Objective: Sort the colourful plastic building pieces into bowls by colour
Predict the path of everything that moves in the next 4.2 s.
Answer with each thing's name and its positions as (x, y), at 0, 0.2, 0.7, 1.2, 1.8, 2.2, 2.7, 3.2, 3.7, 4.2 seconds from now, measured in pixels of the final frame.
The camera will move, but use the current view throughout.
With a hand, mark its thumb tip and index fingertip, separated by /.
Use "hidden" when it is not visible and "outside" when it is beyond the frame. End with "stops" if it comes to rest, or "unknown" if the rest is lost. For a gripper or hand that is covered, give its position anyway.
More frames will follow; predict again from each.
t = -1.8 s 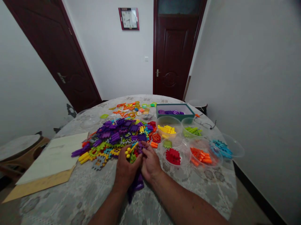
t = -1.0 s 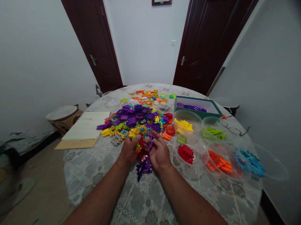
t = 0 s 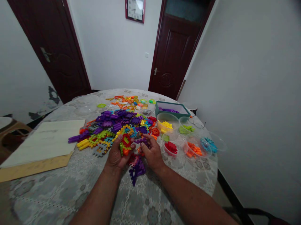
handful of mixed building pieces: (126, 145) (126, 144) (125, 145) (129, 146) (134, 149) (134, 150) (132, 148) (132, 150) (133, 148) (134, 149)
purple flat building piece: (142, 141) (143, 139) (143, 145) (172, 109) hidden hidden hidden hidden hidden hidden
yellow frame building piece: hidden hidden hidden hidden hidden (144, 132) (163, 119) hidden hidden hidden
blue frame building piece: hidden hidden hidden hidden hidden hidden hidden (144, 138) (170, 126) hidden
left hand: (124, 134)/(126, 135) (123, 134)/(125, 135) (123, 134)/(125, 135) (128, 135)/(129, 136) (134, 139)/(138, 137) (134, 139)/(138, 137) (132, 139)/(136, 136) (131, 140)/(137, 136) (134, 140)/(139, 136) (136, 140)/(139, 137)
right hand: (142, 143)/(142, 134) (141, 143)/(143, 133) (147, 145)/(142, 140) (173, 111)/(173, 106) (142, 135)/(140, 133) (148, 132)/(146, 134) (167, 123)/(165, 121) (151, 135)/(147, 132) (177, 126)/(173, 123) (217, 136)/(214, 133)

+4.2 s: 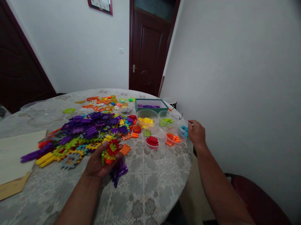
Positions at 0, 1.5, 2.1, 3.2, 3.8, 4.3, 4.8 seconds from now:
empty clear plastic bowl: hidden (154, 137) (154, 140) (154, 144) (153, 144) (150, 147) (154, 146)
right hand: (189, 124)/(187, 122) (143, 121)/(150, 125) (148, 125)/(149, 124) (137, 130)/(146, 138) (134, 131)/(144, 136) (138, 130)/(140, 134) (156, 129)/(156, 130)

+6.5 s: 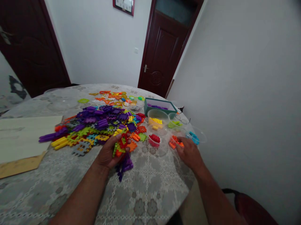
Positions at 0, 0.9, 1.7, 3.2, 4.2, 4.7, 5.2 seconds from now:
red frame building piece: hidden (124, 140) (131, 139) hidden hidden hidden hidden
green frame building piece: hidden hidden hidden hidden hidden (126, 139) (135, 136)
left hand: (123, 136)/(125, 132) (121, 134)/(126, 134) (123, 135)/(127, 137) (122, 132)/(124, 134) (120, 131)/(127, 136) (118, 130)/(126, 134) (126, 139)/(125, 138)
right hand: (178, 143)/(176, 139) (133, 141)/(129, 130) (135, 139)/(133, 138) (146, 133)/(144, 123) (130, 150)/(127, 140) (126, 145)/(127, 140) (137, 138)/(137, 138)

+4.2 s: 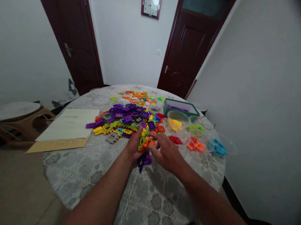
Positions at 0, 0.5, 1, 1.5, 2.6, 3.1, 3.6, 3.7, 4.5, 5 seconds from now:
handful of mixed building pieces: (143, 141) (144, 139) (145, 141) (147, 140) (146, 142) (146, 143) (147, 146) (147, 147) (146, 142) (145, 141)
green frame building piece: hidden (148, 135) (156, 133) (203, 117) hidden hidden hidden hidden hidden hidden
green frame building piece: hidden hidden hidden hidden (154, 134) (201, 118) hidden hidden hidden hidden
orange tube building piece: hidden hidden (148, 140) (151, 140) (149, 143) (149, 143) (149, 142) (149, 142) (149, 140) (159, 134)
left hand: (143, 126)/(148, 132) (141, 126)/(148, 130) (147, 135)/(146, 133) (151, 136)/(149, 130) (150, 134)/(151, 132) (152, 137)/(152, 132) (155, 139)/(154, 138) (156, 140)/(153, 140) (145, 139)/(150, 129) (146, 139)/(150, 128)
right hand: (151, 145)/(149, 136) (148, 140)/(148, 135) (158, 135)/(157, 135) (207, 120)/(208, 117) (163, 132)/(160, 132) (205, 118)/(205, 117) (151, 135)/(149, 129) (148, 135)/(146, 133) (160, 135)/(159, 129) (164, 140)/(161, 137)

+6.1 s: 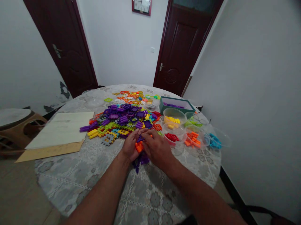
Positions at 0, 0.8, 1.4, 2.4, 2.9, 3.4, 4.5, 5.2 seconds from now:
orange tube building piece: (139, 147) (138, 143) (142, 141) hidden hidden hidden hidden hidden
red-orange gear building piece: hidden hidden hidden hidden (191, 132) (171, 138) stops
small cluster of purple pieces: (141, 160) (141, 160) (141, 160) (141, 160) (141, 160) (141, 160) (146, 158) (143, 152)
left hand: (141, 130)/(147, 129) (135, 128)/(142, 128) (138, 127)/(146, 127) (134, 127)/(141, 127) (135, 127)/(142, 127) (134, 127)/(141, 127) (149, 168)/(150, 144) (146, 149)/(147, 149)

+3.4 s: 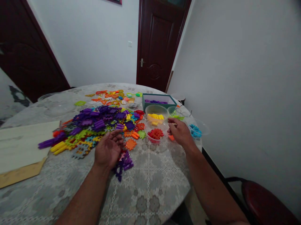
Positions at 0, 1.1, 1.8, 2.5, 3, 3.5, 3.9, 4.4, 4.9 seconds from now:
small cluster of purple pieces: (124, 164) (128, 163) (125, 157) (122, 157) (122, 157) (118, 157) (109, 152) (110, 150) (121, 142)
orange square building piece: (131, 144) (131, 144) (131, 144) (131, 144) (127, 148) (124, 151) (121, 154) (122, 153) (125, 152)
left hand: (110, 132)/(119, 131) (134, 173)/(133, 147) (128, 153)/(129, 153) (124, 156)/(124, 154) (124, 160)/(123, 139) (125, 156)/(108, 140) (116, 150)/(92, 143) (119, 150)/(105, 141) (124, 142)/(116, 136)
right hand: (170, 124)/(167, 120) (154, 158)/(149, 158) (146, 160)/(140, 156) (126, 131)/(135, 124) (124, 139)/(122, 140) (126, 141)/(130, 137) (126, 144)/(127, 141) (126, 142)/(127, 139) (127, 139)/(126, 140)

